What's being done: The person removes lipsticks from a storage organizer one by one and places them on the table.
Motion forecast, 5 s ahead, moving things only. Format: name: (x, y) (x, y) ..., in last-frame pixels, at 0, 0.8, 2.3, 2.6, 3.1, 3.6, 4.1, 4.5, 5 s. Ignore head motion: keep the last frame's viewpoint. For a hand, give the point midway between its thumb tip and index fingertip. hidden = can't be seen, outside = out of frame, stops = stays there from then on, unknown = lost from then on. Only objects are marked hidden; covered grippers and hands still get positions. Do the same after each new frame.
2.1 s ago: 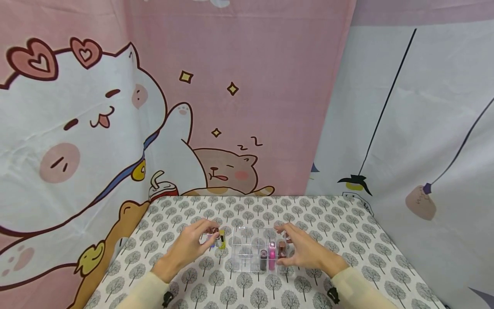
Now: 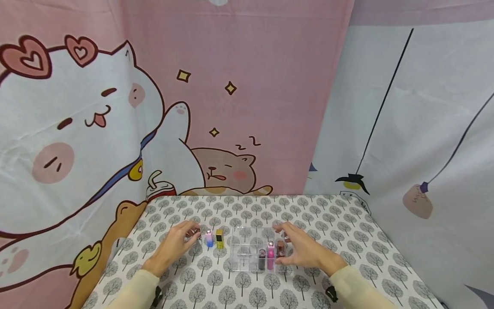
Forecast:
left hand: (205, 232) (204, 234) (211, 230) (215, 230) (229, 233) (241, 236) (257, 245) (266, 250) (268, 254)

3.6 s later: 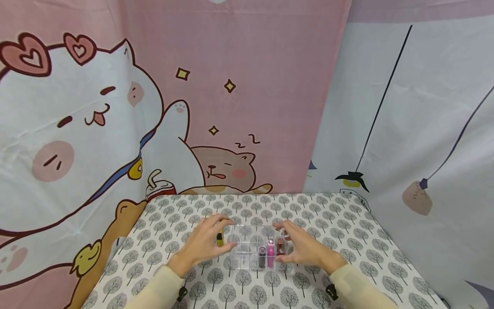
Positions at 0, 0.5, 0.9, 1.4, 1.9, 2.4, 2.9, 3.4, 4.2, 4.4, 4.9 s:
black lipstick: (262, 257) (262, 257) (262, 257) (262, 257) (262, 257) (262, 258) (261, 257) (260, 252) (257, 244) (254, 240) (247, 233)
left hand: (241, 234) (258, 243) (267, 248) (268, 252) (269, 251) (270, 252) (270, 252) (269, 249) (262, 238) (260, 234) (251, 228)

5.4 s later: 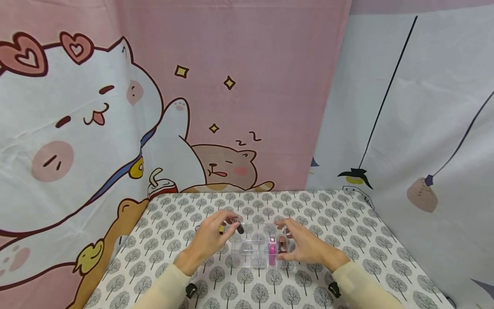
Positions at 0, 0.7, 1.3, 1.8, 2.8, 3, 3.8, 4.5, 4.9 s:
black lipstick: (239, 228) (224, 225) (208, 220) (195, 219) (188, 230) stops
left hand: (243, 223) (227, 220) (210, 217) (199, 215) (193, 225) (193, 226) (193, 227) (191, 224) (194, 220)

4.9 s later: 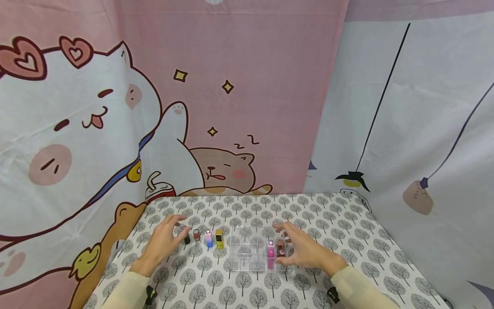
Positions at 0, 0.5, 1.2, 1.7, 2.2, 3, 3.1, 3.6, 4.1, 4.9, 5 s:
left hand: (192, 223) (203, 222) (222, 233) (241, 240) (257, 243) (273, 244) (274, 244) (278, 245) stops

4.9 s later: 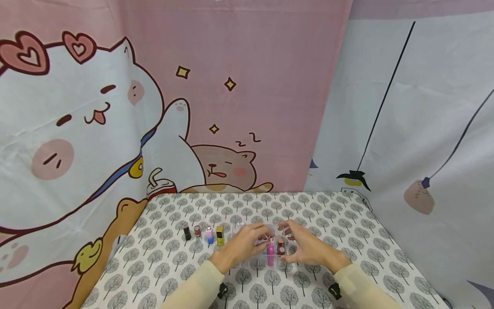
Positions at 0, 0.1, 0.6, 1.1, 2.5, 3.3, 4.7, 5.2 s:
pink and blue gradient lipstick: (271, 244) (271, 244) (271, 243) (267, 240) (239, 233) (226, 232) (217, 243) (217, 247)
left hand: (279, 242) (279, 241) (278, 238) (272, 234) (244, 229) (230, 229) (223, 238) (222, 242)

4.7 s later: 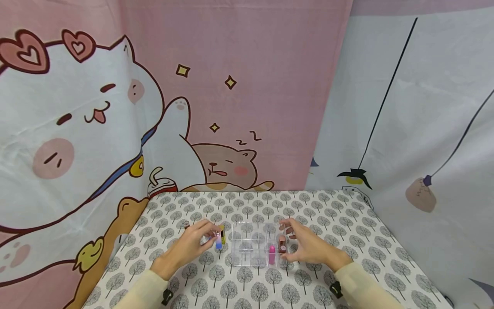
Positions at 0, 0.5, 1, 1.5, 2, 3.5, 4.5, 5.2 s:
left hand: (224, 237) (223, 241) (223, 242) (224, 241) (226, 236) (253, 242) (276, 247) (280, 250)

